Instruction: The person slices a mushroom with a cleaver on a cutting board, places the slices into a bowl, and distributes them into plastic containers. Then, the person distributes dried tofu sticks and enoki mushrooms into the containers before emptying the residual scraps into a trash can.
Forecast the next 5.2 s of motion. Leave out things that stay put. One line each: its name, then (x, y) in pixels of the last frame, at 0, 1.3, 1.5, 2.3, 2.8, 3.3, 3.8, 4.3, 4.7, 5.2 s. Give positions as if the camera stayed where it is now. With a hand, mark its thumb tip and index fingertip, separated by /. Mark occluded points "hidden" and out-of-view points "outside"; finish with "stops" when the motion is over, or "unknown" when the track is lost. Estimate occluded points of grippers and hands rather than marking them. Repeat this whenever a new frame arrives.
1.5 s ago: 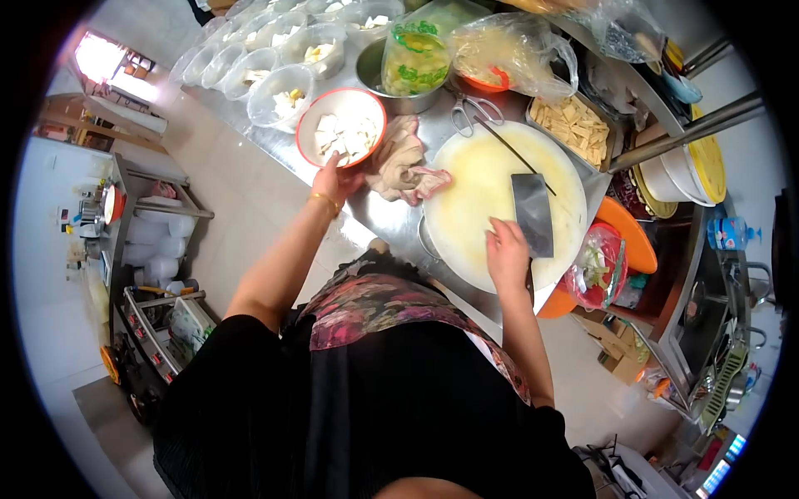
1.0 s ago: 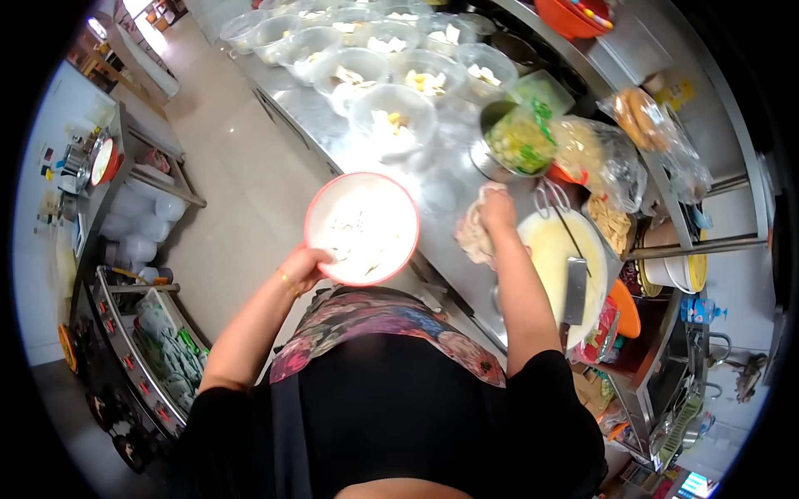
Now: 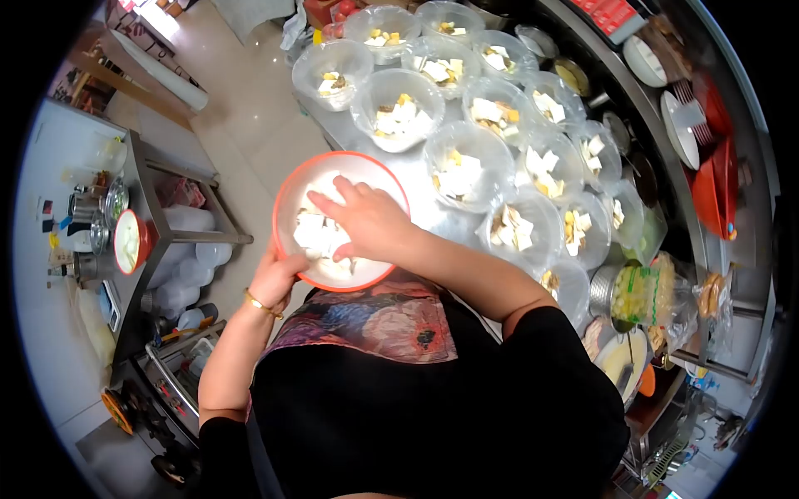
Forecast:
red-rimmed white bowl: (341, 221) (263, 40) (274, 31) (318, 24) (316, 22) (342, 21) (340, 25) (327, 27) (328, 29) (337, 33)
handful of white mushroom slices: hidden hidden hidden hidden hidden (338, 22) outside (464, 25) (511, 33) (500, 61)
left hand: (307, 259)/(304, 220) (230, 55)/(244, 48) (241, 44)/(255, 36) (282, 32)/(294, 25) (281, 29)/(292, 19) (302, 28)/(317, 21) (300, 31)/(313, 29) (288, 35)/(298, 33) (289, 36)/(300, 34) (295, 37)/(307, 37)
right hand: (341, 241)/(321, 200) (358, 36)/(361, 41) (380, 11)/(391, 12) outside (297, 49)/(316, 6) (340, 24)/(336, 10) outside (463, 17)/(466, 22) (512, 29)/(511, 36) (511, 56)/(516, 60)

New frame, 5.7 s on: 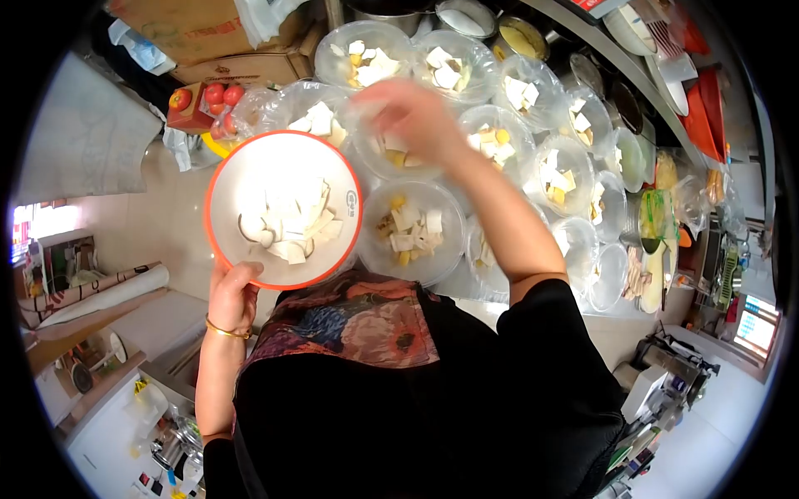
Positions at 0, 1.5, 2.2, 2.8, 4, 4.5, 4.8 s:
red-rimmed white bowl: (283, 210) (337, 197) (287, 220) (290, 276) (677, 308) (672, 269) (672, 269)
left hand: (251, 262)/(250, 232) (298, 249)/(300, 220) (265, 275)/(261, 251) (283, 342)/(274, 314) (616, 348)/(620, 342) (651, 306)/(651, 299) (650, 294)/(649, 287)
right hand: (377, 119)/(357, 103) (388, 201)/(382, 178) (426, 114)/(430, 126) (464, 196)/(461, 170) (660, 311)/(656, 311) (682, 229)/(677, 230) (670, 215)/(667, 214)

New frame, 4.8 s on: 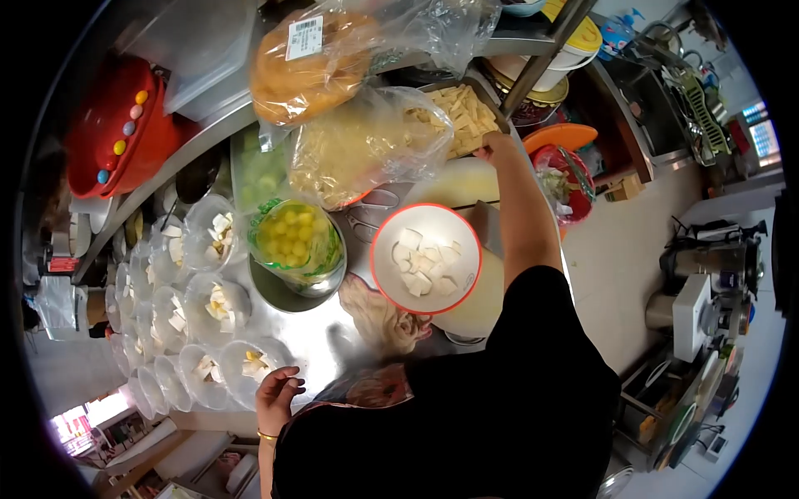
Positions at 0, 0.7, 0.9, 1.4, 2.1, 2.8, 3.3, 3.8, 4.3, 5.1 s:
metal tray of dried tofu sticks: (459, 119) (564, 179) (464, 302) (207, 440) (202, 436) (197, 426) (198, 426) (202, 420) (200, 421) (202, 414)
left hand: (295, 383)/(293, 372) (306, 405)/(306, 392) (302, 422)/(299, 374) (212, 462)/(204, 432) (209, 459)/(202, 434) (206, 453)/(198, 426) (207, 453)/(199, 426) (212, 450)/(204, 425) stops
right hand: (482, 138)/(478, 141) (603, 229)/(601, 219) (558, 326)/(551, 310) (228, 446)/(198, 439) (194, 415)/(186, 410) (204, 403)/(197, 395) (207, 399)/(196, 388) (218, 387)/(212, 377) (218, 385)/(205, 374) (202, 372)/(197, 370)

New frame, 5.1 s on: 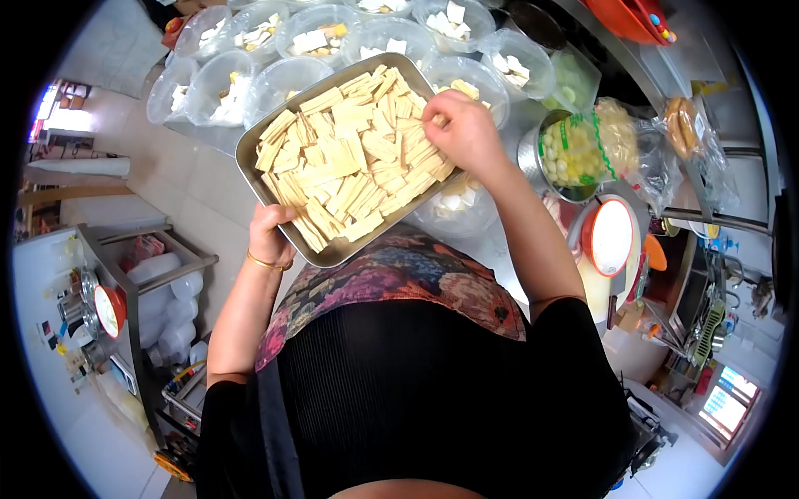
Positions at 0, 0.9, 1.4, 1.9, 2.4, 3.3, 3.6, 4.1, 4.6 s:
metal tray of dried tofu sticks: (347, 158) (364, 155) (372, 160) (367, 156) (361, 154) (364, 157) (363, 154) (366, 151) (360, 155)
handful of dried tofu sticks: hidden hidden (402, 148) (493, 17) (488, 21) stops
left hand: (290, 213)/(302, 171) (300, 215)/(311, 172) (306, 216)/(315, 173) (308, 221)/(312, 179) (312, 222)/(314, 184) (315, 221)/(317, 179) (314, 223)/(316, 182) (314, 218)/(316, 183) (319, 220)/(319, 175)
right hand: (433, 123)/(427, 114) (492, 73)/(487, 51) (383, 172)/(380, 147) outside (493, 1)/(494, 3) (419, 112)/(415, 103) (455, 131)/(453, 124) (490, 61)/(486, 46) (423, 130)/(411, 118)

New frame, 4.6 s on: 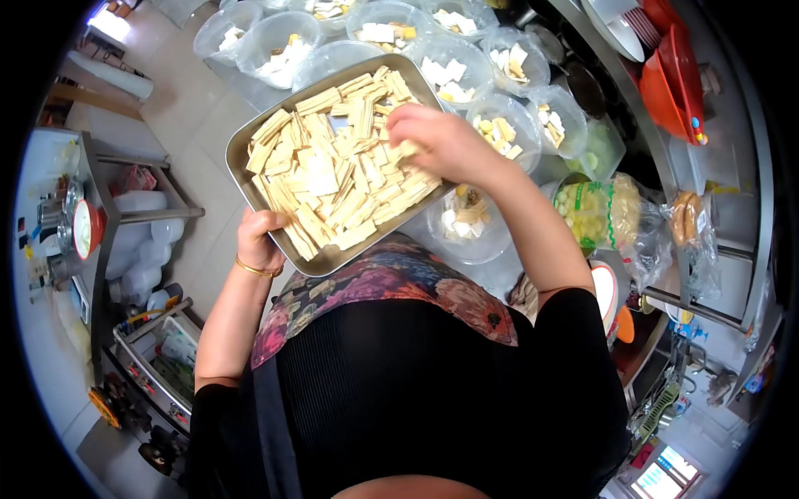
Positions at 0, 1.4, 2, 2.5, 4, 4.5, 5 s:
metal tray of dried tofu sticks: (338, 163) (329, 161) (337, 159) (332, 153) (275, 86) (296, 91) (277, 98)
left hand: (279, 221)/(294, 173) (276, 213)/(292, 164) (271, 203)/(288, 169) (272, 200)/(290, 164) (212, 126)/(237, 96) (229, 130)/(254, 103) (211, 145)/(230, 118)
right hand: (408, 154)/(399, 139) (361, 126)/(370, 94) (495, 118)/(497, 120) (367, 167)/(363, 114) (300, 105)/(296, 62) (368, 51)/(370, 51) (446, 28)/(442, 26)

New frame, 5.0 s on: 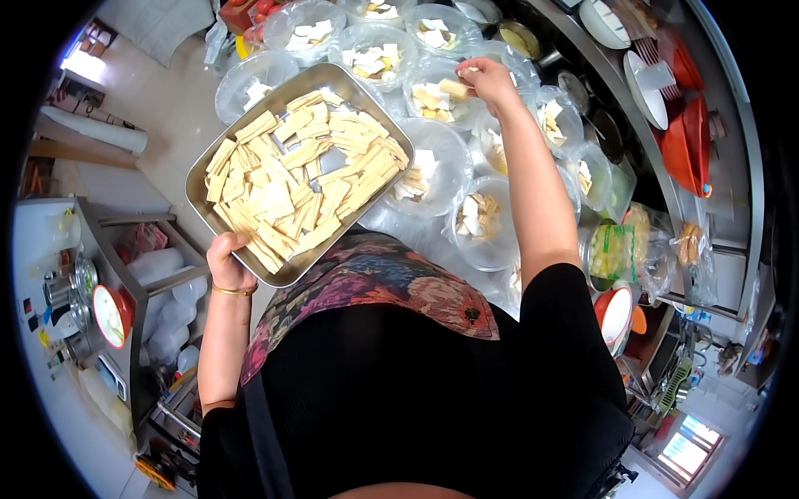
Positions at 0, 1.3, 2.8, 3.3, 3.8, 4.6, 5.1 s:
metal tray of dried tofu sticks: (300, 175) (333, 167) (216, 173) (239, 132) (262, 91) (228, 91) (233, 91)
left hand: (239, 238)/(249, 200) (268, 225)/(282, 190) (168, 231)/(181, 198) (181, 191)/(194, 162) (200, 133)/(229, 98) (174, 135)/(197, 104) (181, 130)/(205, 101)
right hand: (463, 73)/(458, 68) (514, 45)/(517, 35) (475, 3)/(474, 8) (328, 34)/(318, 26) (275, 99)/(272, 78) (243, 88)/(244, 42) (254, 69)/(252, 60)

